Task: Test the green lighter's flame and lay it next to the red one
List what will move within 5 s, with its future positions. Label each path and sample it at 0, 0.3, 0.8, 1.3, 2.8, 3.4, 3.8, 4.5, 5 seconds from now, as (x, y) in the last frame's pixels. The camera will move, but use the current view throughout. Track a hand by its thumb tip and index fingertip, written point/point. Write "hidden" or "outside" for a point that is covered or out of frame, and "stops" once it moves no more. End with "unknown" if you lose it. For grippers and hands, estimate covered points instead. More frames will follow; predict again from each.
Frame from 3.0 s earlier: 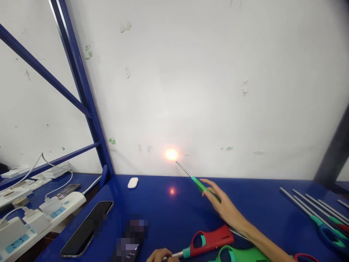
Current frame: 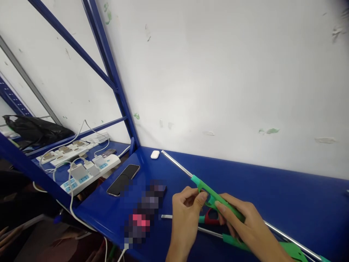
green long-nozzle lighter: (213, 195) (213, 195) (214, 197) (212, 194) (253, 171) (247, 173) (248, 187) hidden hidden
left hand: (210, 190)/(209, 201) (209, 190)/(208, 204) (207, 189)/(210, 200) (209, 189)/(204, 185) (257, 261)/(240, 240) unknown
right hand: (212, 204)/(220, 221) (210, 203)/(219, 218) (217, 199)/(219, 217) (212, 202)/(211, 202) (248, 180)/(251, 170) (243, 183)/(245, 172) (235, 185)/(237, 173) (247, 185)/(247, 171) (238, 189)/(237, 178)

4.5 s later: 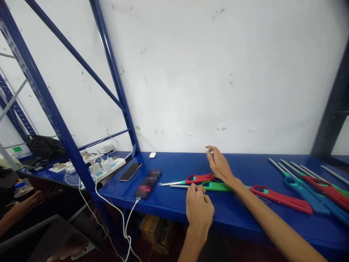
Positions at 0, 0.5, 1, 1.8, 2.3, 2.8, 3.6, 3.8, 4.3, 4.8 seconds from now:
right hand: (204, 154)/(205, 148) (201, 159)/(201, 154) (202, 159)/(202, 154) (200, 160)/(196, 159) (201, 161)/(196, 162) (203, 160)/(199, 161) (206, 156)/(202, 157) stops

